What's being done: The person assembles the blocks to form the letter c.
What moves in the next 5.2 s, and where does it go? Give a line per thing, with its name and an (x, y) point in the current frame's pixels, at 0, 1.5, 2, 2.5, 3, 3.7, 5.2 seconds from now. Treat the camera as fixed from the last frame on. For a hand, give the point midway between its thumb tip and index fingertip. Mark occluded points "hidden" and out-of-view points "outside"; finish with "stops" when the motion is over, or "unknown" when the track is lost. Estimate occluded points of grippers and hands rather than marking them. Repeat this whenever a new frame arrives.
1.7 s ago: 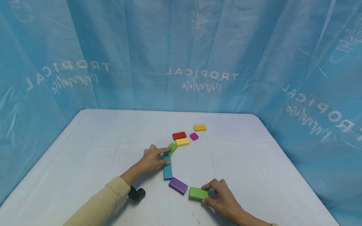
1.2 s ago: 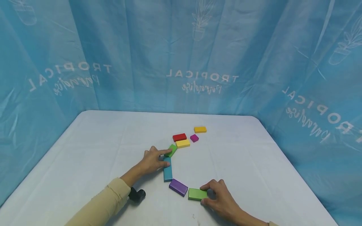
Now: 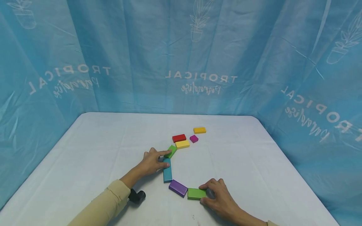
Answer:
red rectangular block: (179, 138) (179, 138) (179, 138) (178, 138) (178, 138) (179, 137) (190, 134)
right hand: (196, 194) (181, 134) (179, 136) (177, 136) (177, 137) (177, 136) (189, 134)

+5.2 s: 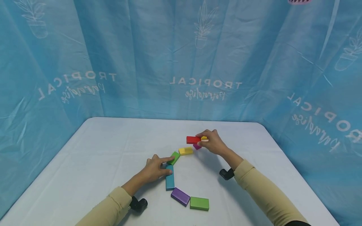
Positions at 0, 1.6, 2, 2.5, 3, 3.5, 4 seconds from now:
red rectangular block: (193, 140) (200, 153) stops
right hand: (193, 140) (200, 152) stops

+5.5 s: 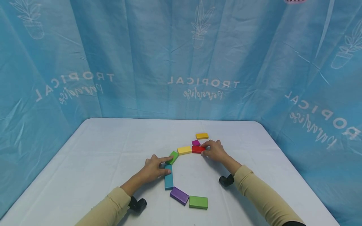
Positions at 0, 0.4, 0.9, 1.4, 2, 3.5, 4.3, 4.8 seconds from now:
right hand: (198, 150) (198, 150) (197, 149) (200, 143) (201, 135) stops

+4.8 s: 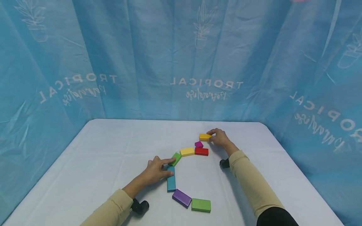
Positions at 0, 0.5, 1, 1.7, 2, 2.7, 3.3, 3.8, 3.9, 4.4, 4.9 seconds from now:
orange-yellow rectangular block: (205, 137) (208, 132) (211, 133) (213, 143) (212, 149) (212, 163) (215, 179) (219, 191) (220, 194) (220, 202) (220, 203)
right hand: (204, 137) (207, 133) (210, 134) (211, 144) (210, 149) (210, 163) (214, 178) (217, 189) (218, 192) (218, 200) (217, 201)

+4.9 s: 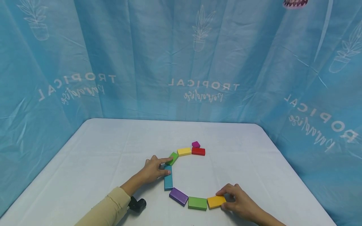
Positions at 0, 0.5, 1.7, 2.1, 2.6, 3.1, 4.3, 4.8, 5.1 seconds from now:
right hand: (214, 200) (213, 199) (212, 198) (212, 198) (212, 194) (210, 176) (199, 144) (196, 142) (195, 141)

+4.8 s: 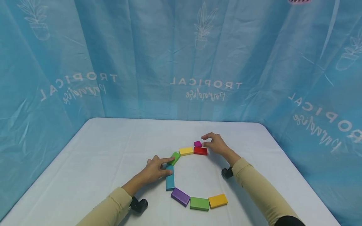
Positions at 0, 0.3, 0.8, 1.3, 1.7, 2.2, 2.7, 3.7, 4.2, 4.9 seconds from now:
small magenta block: (197, 144) (197, 144) (197, 144) (198, 144) (198, 144) (198, 143) (199, 143) (206, 141) (209, 147) (217, 166)
right hand: (198, 141) (197, 141) (195, 142) (195, 143) (195, 143) (195, 143) (196, 142) (203, 140) (206, 146) (213, 164)

